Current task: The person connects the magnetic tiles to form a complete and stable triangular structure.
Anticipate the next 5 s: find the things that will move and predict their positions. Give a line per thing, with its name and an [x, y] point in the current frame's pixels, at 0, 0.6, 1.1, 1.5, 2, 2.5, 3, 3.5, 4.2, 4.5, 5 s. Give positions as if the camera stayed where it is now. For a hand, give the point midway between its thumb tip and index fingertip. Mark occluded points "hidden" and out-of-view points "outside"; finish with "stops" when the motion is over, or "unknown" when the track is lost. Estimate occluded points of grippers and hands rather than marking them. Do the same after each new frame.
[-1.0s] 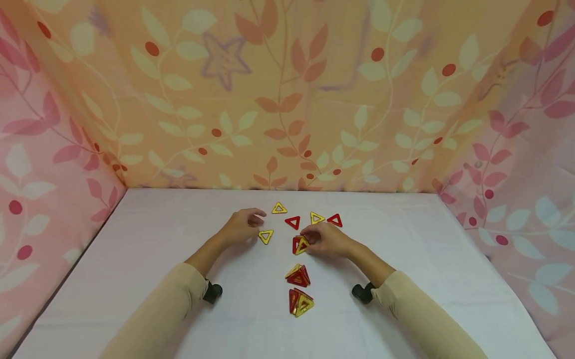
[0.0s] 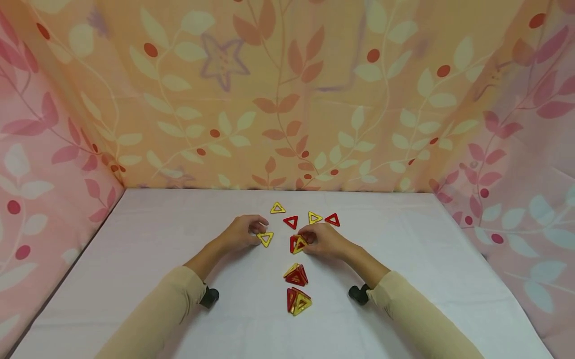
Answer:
yellow triangular magnetic tile: [266, 239] [275, 243] [280, 243] [281, 243] [284, 243] [285, 243] [285, 242] [287, 242] [288, 242] [290, 242] hidden
left hand: [263, 235] [273, 240] [278, 240] stops

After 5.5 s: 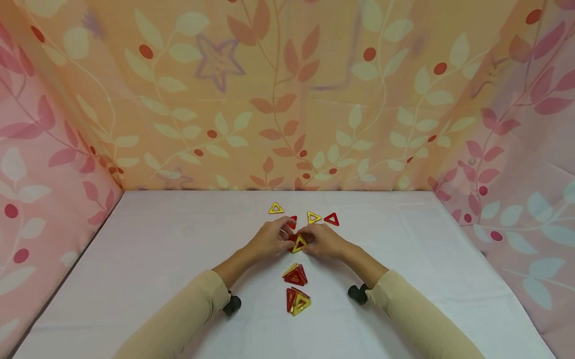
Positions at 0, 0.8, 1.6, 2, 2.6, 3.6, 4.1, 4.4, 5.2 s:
yellow triangular magnetic tile: [313, 217] [313, 217] [313, 217] [313, 217] [311, 219] [303, 226] stops
left hand: [294, 236] [289, 243] [280, 220] [286, 216] [289, 216] stops
right hand: [298, 244] [295, 250] [316, 215] [313, 216] [312, 218] [305, 223] [303, 224] stops

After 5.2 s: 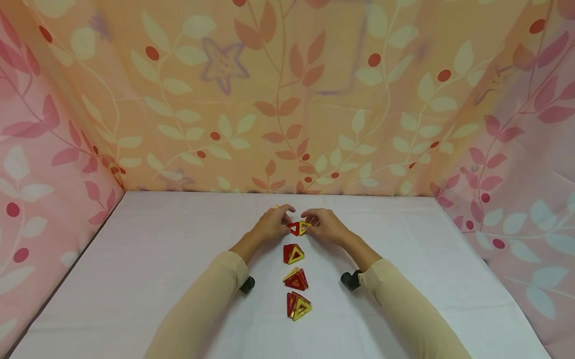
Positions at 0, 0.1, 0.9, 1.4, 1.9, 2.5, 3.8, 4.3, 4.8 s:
yellow triangular magnetic tile: [279, 212] [279, 212] [279, 212] [279, 212] [279, 212] [278, 212] [288, 219] stops
left hand: [292, 223] [292, 223] [292, 223] [289, 218] [276, 201] [274, 205] [285, 213] stops

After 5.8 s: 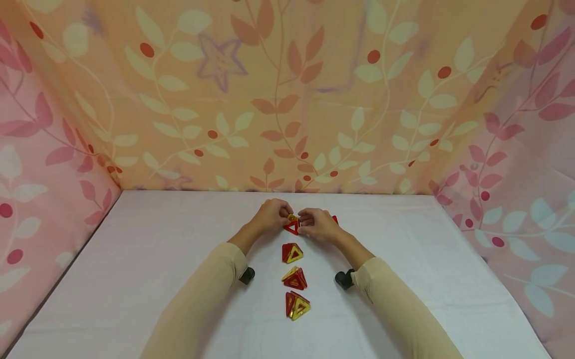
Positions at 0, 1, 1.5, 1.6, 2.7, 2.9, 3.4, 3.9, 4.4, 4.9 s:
red triangular magnetic tile: [335, 218] [335, 218] [335, 218] [335, 218] [335, 218] [335, 218] [332, 223] [331, 226] [328, 228] [322, 230]
right hand: [296, 224] [295, 225] [297, 224] [297, 224] [312, 217] [325, 213] [337, 216] [334, 223] [330, 228] [324, 230]

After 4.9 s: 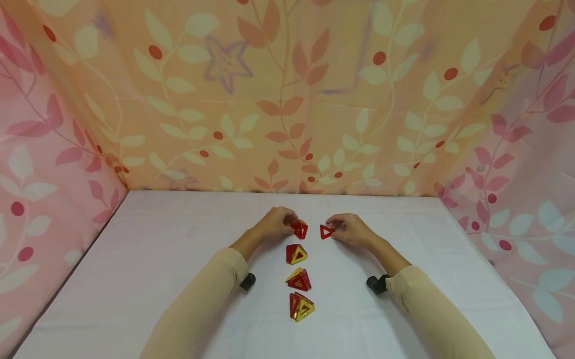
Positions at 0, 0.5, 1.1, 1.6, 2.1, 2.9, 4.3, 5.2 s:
red triangular magnetic tile: [326, 231] [320, 233] [313, 232] [313, 232] [312, 231] [308, 231] [304, 231] hidden
right hand: [328, 231] [322, 232] [316, 233] [315, 233] [315, 230] [311, 225] [303, 223] [303, 229]

